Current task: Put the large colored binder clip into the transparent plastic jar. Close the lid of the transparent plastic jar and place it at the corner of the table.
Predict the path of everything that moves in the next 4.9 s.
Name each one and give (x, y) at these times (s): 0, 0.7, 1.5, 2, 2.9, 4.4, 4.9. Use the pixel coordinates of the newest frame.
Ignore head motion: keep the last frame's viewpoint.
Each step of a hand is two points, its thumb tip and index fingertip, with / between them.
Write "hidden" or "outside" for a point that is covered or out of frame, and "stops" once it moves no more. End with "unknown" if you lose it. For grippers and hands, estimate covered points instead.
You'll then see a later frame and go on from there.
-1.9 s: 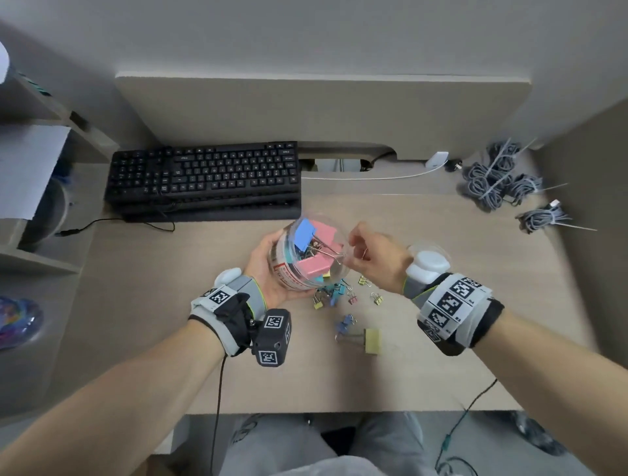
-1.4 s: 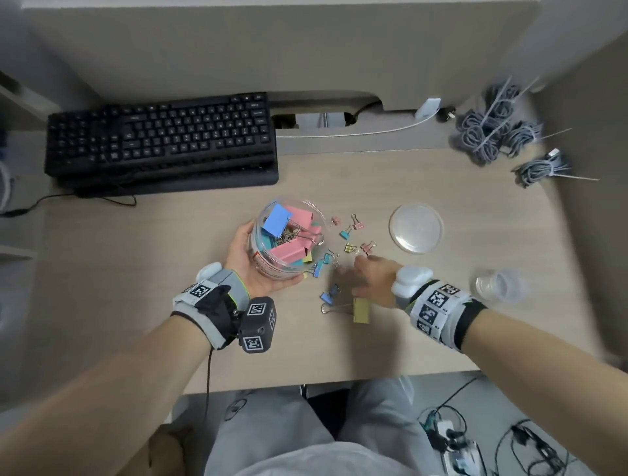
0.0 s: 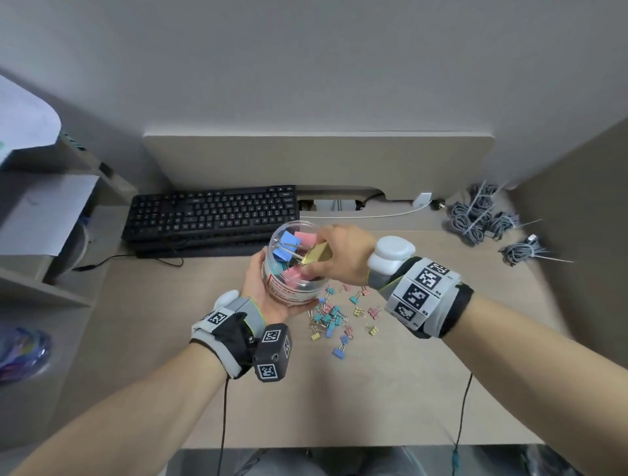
large transparent plastic jar: (295, 263) (305, 269) (319, 264) (336, 270) (319, 262) (365, 276) (459, 276)
large transparent jar lid: hidden hidden hidden (417, 294) (359, 218) (391, 257) (481, 264)
large yellow binder clip: (317, 253) (308, 253) (308, 249) (329, 256) (315, 243) (380, 257) (472, 264)
left hand: (274, 248)/(307, 260) (290, 244)/(321, 259) (296, 240)/(325, 255) (319, 245)/(344, 263) (304, 234)/(335, 254) (360, 247)/(381, 270) (406, 261)/(403, 281)
right hand: (296, 271)/(318, 248) (306, 248)/(324, 254) (332, 226)/(345, 237) (406, 288)/(420, 275) (347, 240)/(360, 190) (376, 276)/(397, 238) (462, 282)/(480, 249)

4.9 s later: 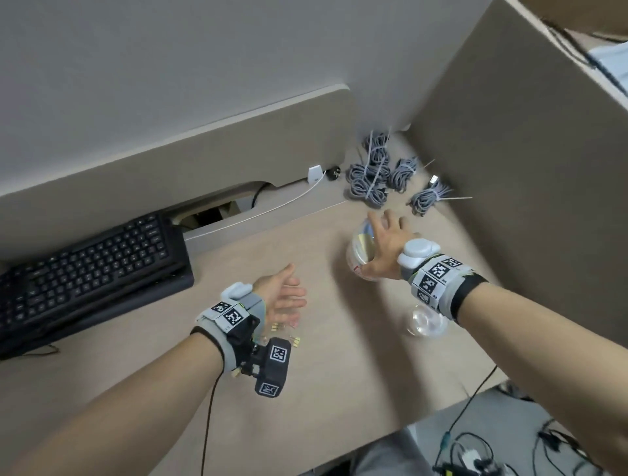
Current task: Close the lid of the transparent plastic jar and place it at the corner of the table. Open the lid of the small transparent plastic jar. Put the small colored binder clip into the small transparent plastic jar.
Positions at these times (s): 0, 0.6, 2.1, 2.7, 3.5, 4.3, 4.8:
large transparent plastic jar: (364, 254) (384, 244) (389, 242) stops
large transparent jar lid: (373, 241) (388, 238) stops
small transparent plastic jar: (427, 321) (427, 321) (255, 295) (224, 316) (184, 350) (211, 331) (244, 312)
small round jar lid: (430, 319) (430, 319) (262, 281) (297, 304) (331, 328) stops
bunch of small colored binder clips: hidden hidden hidden hidden (230, 340) (250, 317) (207, 326)
left hand: (295, 264)/(303, 285) (312, 272)/(312, 285) (212, 298)/(234, 306) (174, 319)/(207, 328) (111, 367)/(147, 365) (157, 341)/(188, 344) (198, 317)/(228, 320)
right hand: (358, 269)/(372, 221) (385, 276)/(416, 249) (254, 291)/(267, 265) (313, 334)/(331, 305) (237, 345)/(230, 318) (246, 305)/(238, 306) (210, 311)/(196, 314)

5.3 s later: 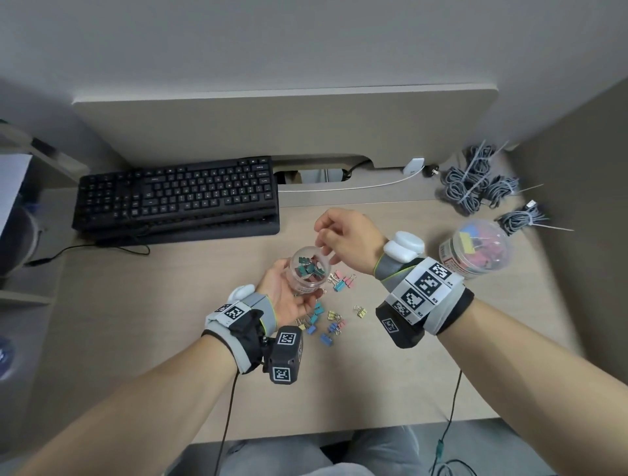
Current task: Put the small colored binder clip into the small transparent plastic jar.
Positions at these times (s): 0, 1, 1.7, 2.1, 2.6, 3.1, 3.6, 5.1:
small transparent plastic jar: (307, 270) (229, 303) (278, 291) (294, 286) (269, 299) (258, 301) (271, 296) (236, 320)
bunch of small colored binder clips: (309, 268) (230, 301) (279, 289) hidden hidden hidden hidden hidden
bunch of small colored binder clips: hidden hidden (306, 266) (299, 274) (273, 296) hidden hidden hidden
bunch of small colored binder clips: hidden hidden hidden hidden hidden (313, 305) (315, 282) hidden
left hand: (296, 264)/(320, 274) (213, 298)/(240, 304) (265, 279)/(286, 292) (282, 277)/(305, 288) (255, 292)/(278, 300) (242, 294)/(266, 301) (256, 287)/(277, 296) (223, 313)/(247, 321)
right hand: (328, 233)/(319, 234) (311, 302)/(300, 284) (313, 267)/(307, 264) (305, 270)/(294, 266) (339, 311)/(356, 299) (329, 331)/(320, 302) (317, 287)/(315, 276) (306, 323)/(317, 304)

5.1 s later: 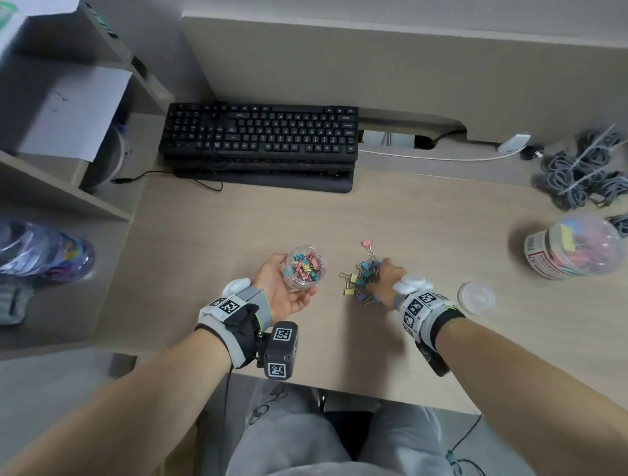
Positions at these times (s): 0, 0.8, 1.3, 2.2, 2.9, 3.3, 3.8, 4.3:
small transparent plastic jar: (303, 268) (303, 261) (348, 245) (310, 249) (298, 254) (307, 255) (336, 247) (330, 248)
bunch of small colored binder clips: (371, 272) (371, 247) (372, 223) (311, 244) hidden hidden hidden hidden
bunch of small colored binder clips: hidden hidden hidden (360, 285) (349, 277) (366, 269) (342, 231) (333, 245)
left hand: (292, 258)/(313, 271) (288, 253)/(311, 265) (335, 234)/(356, 248) (297, 241)/(318, 252) (284, 246)/(305, 257) (292, 246)/(313, 258) (324, 235)/(344, 248) (325, 233)/(343, 244)
right hand: (366, 288)/(379, 271) (388, 269)/(379, 266) (374, 234)/(371, 227) (373, 291)/(386, 265) (366, 286)/(348, 269) (371, 272)/(363, 271) (346, 229)/(345, 229) (342, 237)/(327, 240)

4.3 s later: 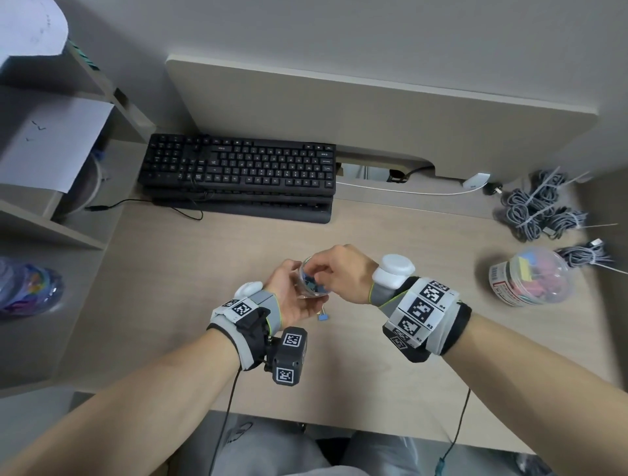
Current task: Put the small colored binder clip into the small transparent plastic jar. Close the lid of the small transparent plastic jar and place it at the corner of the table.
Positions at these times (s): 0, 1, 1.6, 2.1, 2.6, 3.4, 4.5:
small transparent plastic jar: (309, 281) (253, 288) (257, 293) (257, 295) (318, 278) (379, 272) (404, 248)
small round jar lid: (449, 323) (449, 323) (449, 323) (449, 323) (449, 323) (449, 323) (415, 240)
bunch of small colored binder clips: (312, 281) (252, 285) hidden hidden hidden hidden hidden
bunch of small colored binder clips: (319, 306) (319, 306) (325, 301) (330, 297) (327, 271) (381, 271) hidden
left hand: (305, 266)/(322, 276) (237, 282)/(259, 288) (241, 287)/(264, 294) (243, 288)/(264, 294) (306, 266)/(325, 278) (371, 263)/(385, 276) (390, 235)/(414, 250)
right hand: (321, 273)/(306, 275) (324, 288)/(341, 267) (327, 314)/(310, 300) (335, 300)/(332, 299) (334, 270)/(327, 265) (447, 265)/(444, 261) (412, 259)/(411, 217)

